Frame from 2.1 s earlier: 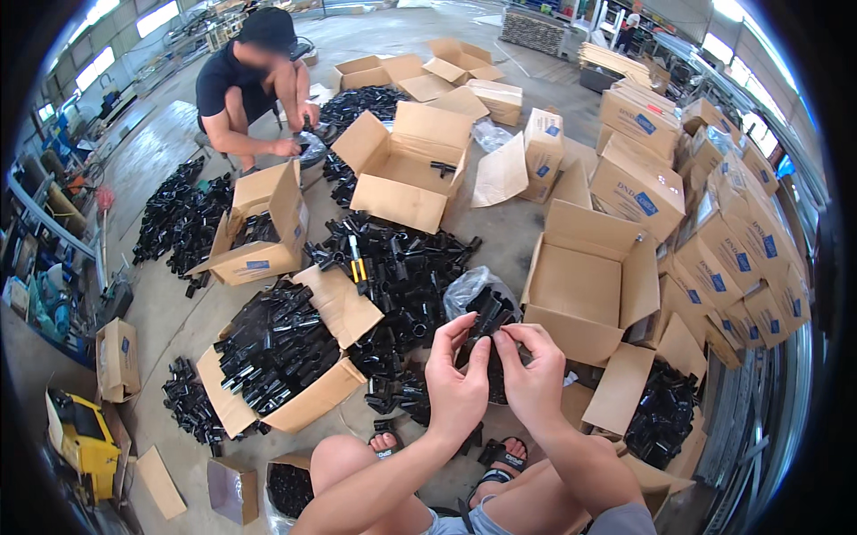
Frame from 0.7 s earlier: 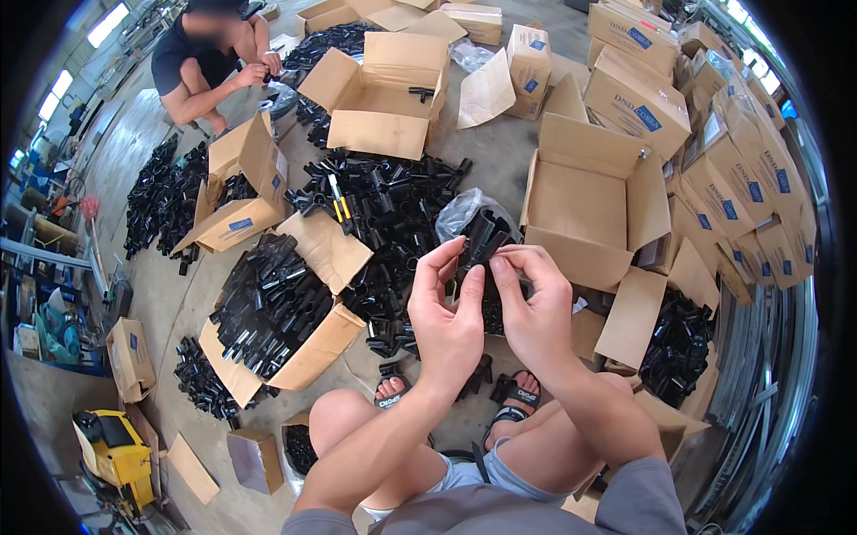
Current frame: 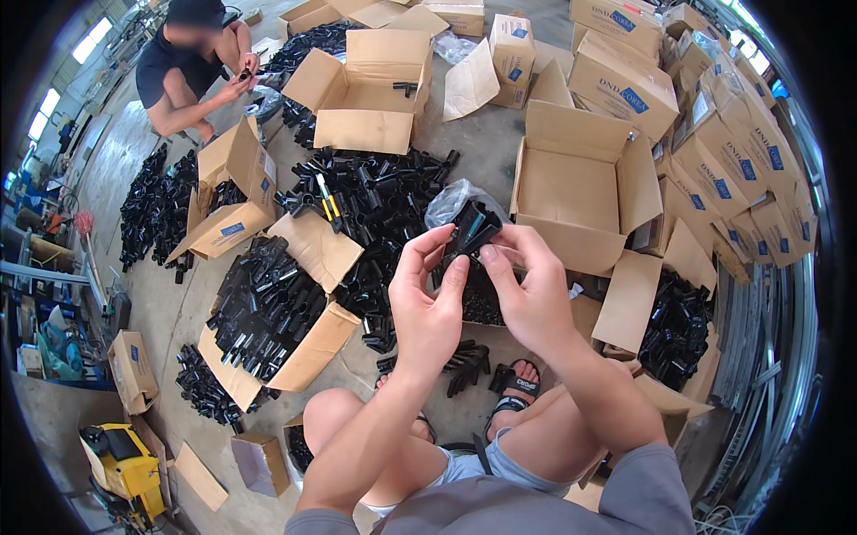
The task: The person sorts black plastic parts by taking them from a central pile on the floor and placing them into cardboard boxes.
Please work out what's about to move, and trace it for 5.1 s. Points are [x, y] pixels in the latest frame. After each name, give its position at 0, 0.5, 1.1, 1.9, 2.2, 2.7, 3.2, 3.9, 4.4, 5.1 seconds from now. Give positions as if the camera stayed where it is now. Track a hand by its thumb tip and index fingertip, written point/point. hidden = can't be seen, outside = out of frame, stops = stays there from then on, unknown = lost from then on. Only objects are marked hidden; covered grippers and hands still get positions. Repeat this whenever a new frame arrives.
black pipe joint connector: [470, 231] [496, 246] [490, 247] [407, 249] [414, 242] [436, 257] [455, 284] [461, 275] [467, 283] [488, 266]
left hand: [467, 263]/[452, 231] [502, 289]/[501, 267] [493, 290]/[491, 276] [417, 261]/[402, 233] [412, 261]/[400, 232] [428, 283]/[421, 253] [442, 305]/[427, 250] [454, 308]/[445, 269] [463, 306]/[453, 275] [470, 292]/[459, 253]
right hand: [487, 248]/[491, 233] [521, 232]/[515, 207] [522, 238]/[517, 208] [489, 227]/[490, 223] [485, 233]/[486, 229] [483, 204]/[493, 202] [477, 288]/[476, 271] [473, 292]/[473, 289] [480, 293]/[485, 291] [498, 295]/[494, 256]

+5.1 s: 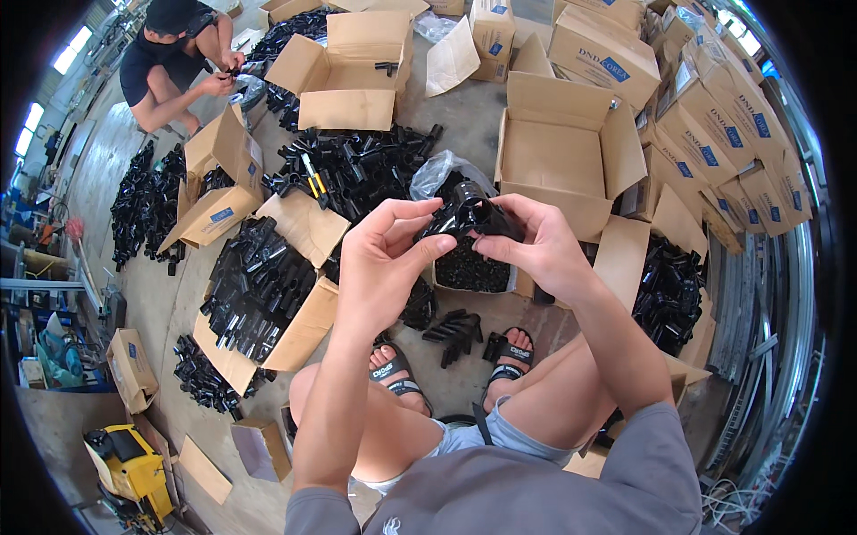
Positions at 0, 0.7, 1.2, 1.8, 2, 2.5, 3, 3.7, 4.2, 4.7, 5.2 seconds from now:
black pipe joint connector: [467, 217] [482, 225] [482, 223] [490, 221] [464, 214] [414, 189] [397, 181] [427, 177] [444, 177] stops
left hand: [449, 242]/[437, 205] [457, 255]/[450, 220] [460, 254]/[452, 218] [477, 251]/[461, 219] [449, 237]/[446, 227] [415, 210]/[423, 197] [401, 205]/[401, 193] [425, 215]/[410, 203] [446, 215]/[424, 202] stops
right hand: [478, 245]/[474, 210] [492, 264]/[489, 212] [491, 264]/[487, 213] [492, 235]/[489, 215] [538, 177]/[500, 189] [470, 273]/[475, 260] [463, 248]/[471, 246] [438, 205]/[437, 192] [455, 205]/[454, 192] [456, 204]/[456, 192] [447, 214]/[456, 195]

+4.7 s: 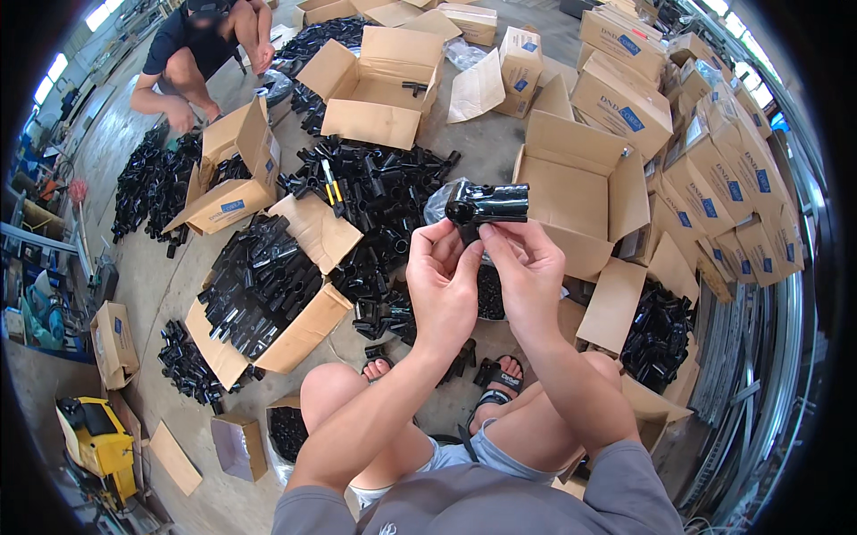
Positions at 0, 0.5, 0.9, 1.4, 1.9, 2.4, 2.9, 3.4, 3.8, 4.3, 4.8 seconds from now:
black pipe joint connector: [483, 207] [483, 208] [486, 208] [474, 203] [477, 205] [481, 207] [555, 240] [657, 425] hidden hidden hidden
left hand: [478, 240]/[461, 226] [476, 241]/[459, 226] [480, 242]/[461, 227] [472, 238]/[453, 224] [468, 240]/[451, 225] [472, 241]/[452, 227] [521, 293]/[518, 262] [471, 269]/[462, 236] [442, 260]/[437, 236] [424, 258]/[420, 243] [414, 275]/[405, 294]
right hand: [487, 231]/[487, 220] [478, 239]/[486, 223] [485, 236]/[490, 219] [481, 231]/[481, 219] [478, 236]/[481, 220] [482, 231]/[482, 226] [529, 238]/[511, 244] [644, 418]/[637, 428] [651, 405]/[661, 403] [597, 467]/[615, 446] [680, 368]/[668, 365]

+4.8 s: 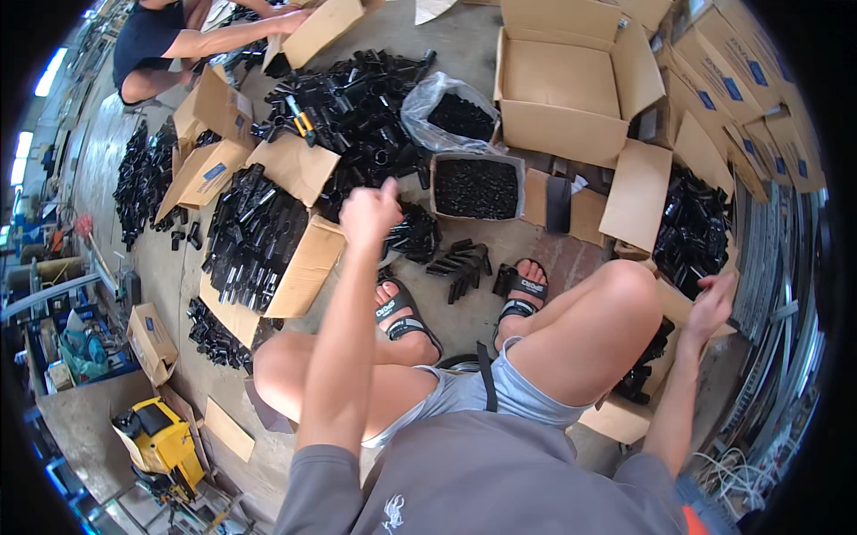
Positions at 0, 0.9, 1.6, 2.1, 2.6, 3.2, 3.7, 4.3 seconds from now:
black pipe joint half: hidden [370, 249] [384, 198] [404, 195] [414, 187] [439, 136] [446, 139] [466, 170]
black pipe joint half: [503, 280] [494, 268] [437, 216] [455, 233] [457, 240] hidden hidden hidden
left hand: [395, 186]/[393, 209] [384, 253]/[370, 252] [422, 211]/[416, 193] [441, 215]/[431, 190] [439, 218]/[433, 181] [459, 183]/[453, 138] [468, 181]/[463, 147] [470, 215]/[454, 186]
right hand: [721, 274]/[707, 269] [508, 251]/[506, 249] [444, 227]/[447, 193] [474, 223]/[467, 195] [458, 202]/[449, 175] [471, 155]/[468, 143] [473, 167]/[473, 146] [471, 189]/[468, 165]

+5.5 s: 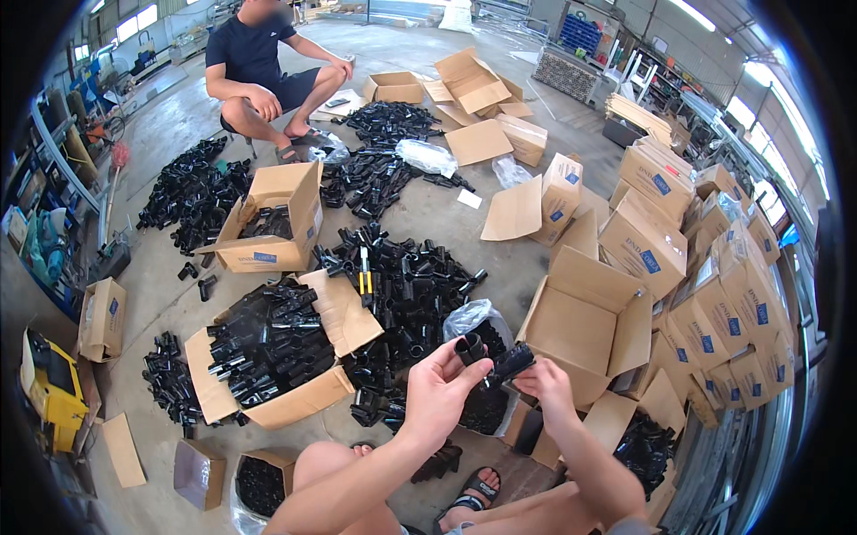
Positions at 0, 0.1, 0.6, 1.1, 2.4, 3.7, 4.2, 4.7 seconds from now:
black pipe joint half: [493, 361] [501, 351] [506, 357] [511, 360] [439, 317] [488, 348] [496, 356] [505, 363]
left hand: [489, 365]/[484, 341] [494, 356]/[487, 332] [501, 363]/[496, 338] [504, 367]/[498, 344] [427, 311]/[435, 309] [476, 353]/[472, 321] [484, 365]/[483, 328] [493, 383]/[494, 342]
right hand: [531, 363]/[524, 360] [499, 367]/[502, 361] [486, 388]/[494, 382] [496, 403]/[502, 399] [497, 353]/[501, 343] [512, 364]/[508, 356] [515, 370]/[512, 361] [520, 381]/[516, 369]

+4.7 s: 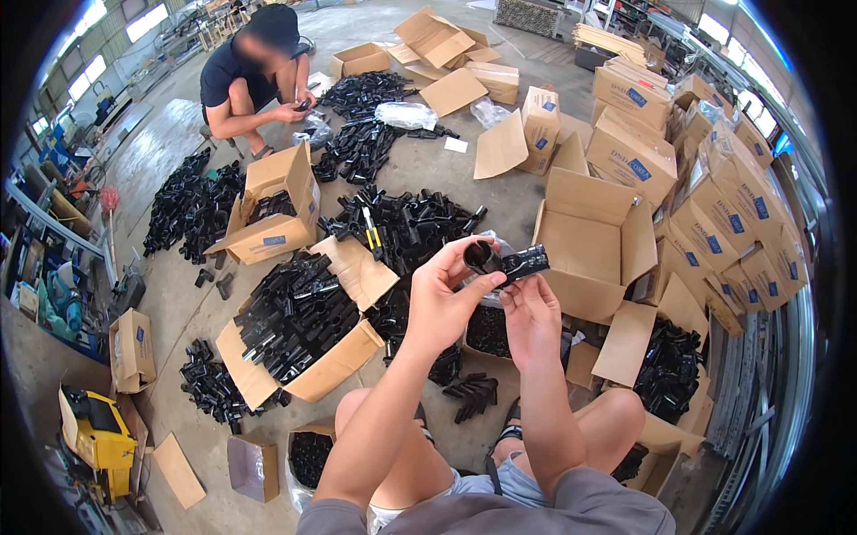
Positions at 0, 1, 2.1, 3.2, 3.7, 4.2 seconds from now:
black pipe joint half: [508, 262] [474, 270] [485, 261] [500, 256] stops
left hand: [499, 279]/[491, 242] [458, 259]/[467, 258] [467, 253]/[469, 246] [495, 270]/[486, 252] [505, 274]/[495, 255] [504, 276]/[494, 256]
right hand: [527, 279]/[520, 269] [513, 267]/[501, 267] [497, 330]/[499, 330] [512, 271]/[513, 261] [516, 276]/[517, 267] [517, 277]/[519, 270]

